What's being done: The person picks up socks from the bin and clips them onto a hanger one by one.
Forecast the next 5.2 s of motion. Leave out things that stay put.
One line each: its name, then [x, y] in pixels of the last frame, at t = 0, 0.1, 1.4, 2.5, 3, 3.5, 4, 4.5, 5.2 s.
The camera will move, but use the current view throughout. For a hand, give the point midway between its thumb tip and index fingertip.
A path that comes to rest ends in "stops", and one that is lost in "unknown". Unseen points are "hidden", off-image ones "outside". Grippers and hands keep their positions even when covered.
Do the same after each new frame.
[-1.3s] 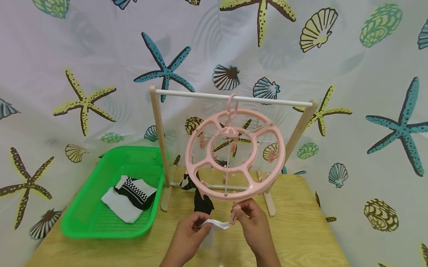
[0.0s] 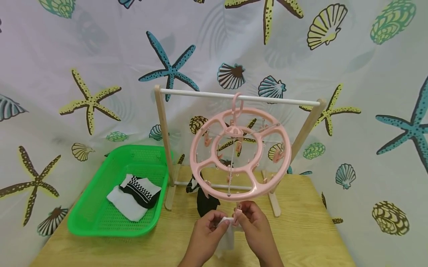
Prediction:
white sock: [228, 234] [228, 235] [231, 244] [226, 227] stops
left hand: [229, 213] [229, 213] [227, 192] [226, 192] [221, 189] [219, 188] [216, 187] [215, 188] [212, 189]
right hand: [236, 205] [236, 205] [236, 205] [235, 199] [255, 199] [267, 184] [256, 188] [252, 197] [251, 199]

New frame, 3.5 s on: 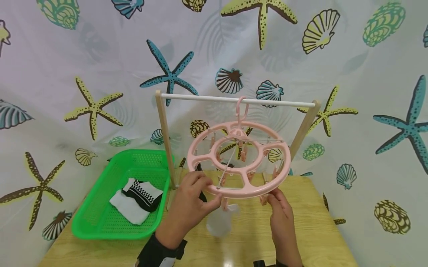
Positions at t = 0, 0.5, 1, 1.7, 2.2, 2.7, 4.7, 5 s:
left hand: [218, 189] [216, 188] [214, 189] [212, 190] [202, 190] [173, 189] [132, 191] [138, 183]
right hand: [266, 184] [255, 188] [251, 198] stops

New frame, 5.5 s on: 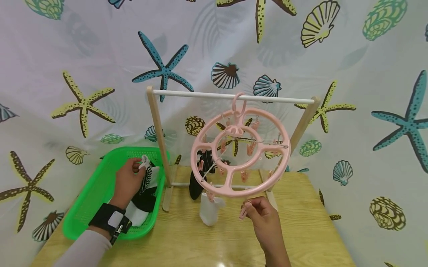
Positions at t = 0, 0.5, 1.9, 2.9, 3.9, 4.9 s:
black and white checkered sock: [148, 179] [165, 182] [230, 232] [232, 234] [228, 239] [219, 226]
left hand: [148, 162] [171, 180] [232, 218] [235, 209] [224, 198] [230, 190]
right hand: [245, 199] [244, 198] [242, 198] [240, 198] [237, 198] [235, 196]

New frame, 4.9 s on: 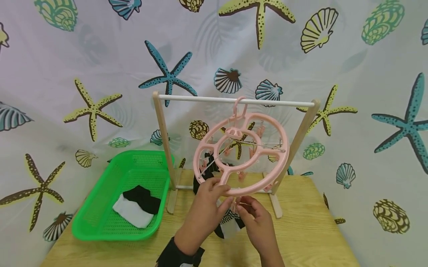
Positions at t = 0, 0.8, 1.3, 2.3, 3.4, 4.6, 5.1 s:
pink round clip hanger: [240, 154] [237, 155] [236, 157] [230, 157] [235, 155] stops
left hand: [233, 191] [223, 188] [219, 188] [211, 187] [180, 175] [140, 187] unknown
right hand: [238, 197] [262, 185] [257, 184] [247, 199] stops

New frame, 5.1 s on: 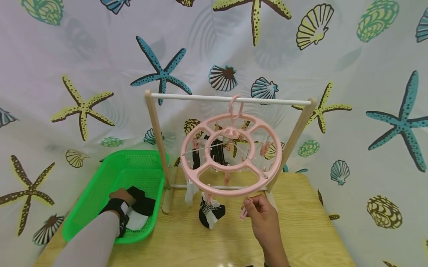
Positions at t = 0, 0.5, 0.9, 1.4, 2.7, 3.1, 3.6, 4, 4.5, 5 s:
black sock: [142, 201] [141, 202] [142, 195] [151, 182] [213, 237] [229, 233] [233, 229] stops

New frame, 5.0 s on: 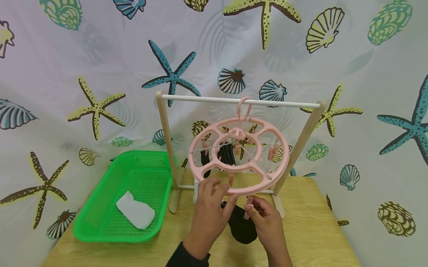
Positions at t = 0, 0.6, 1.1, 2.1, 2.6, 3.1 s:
black sock: [242, 226] [242, 229] [244, 228] [235, 215] stops
left hand: [235, 189] [234, 188] [233, 190] [223, 184] [218, 182] [215, 180]
right hand: [245, 197] [244, 198] [244, 198] [259, 196] [271, 179] [262, 181]

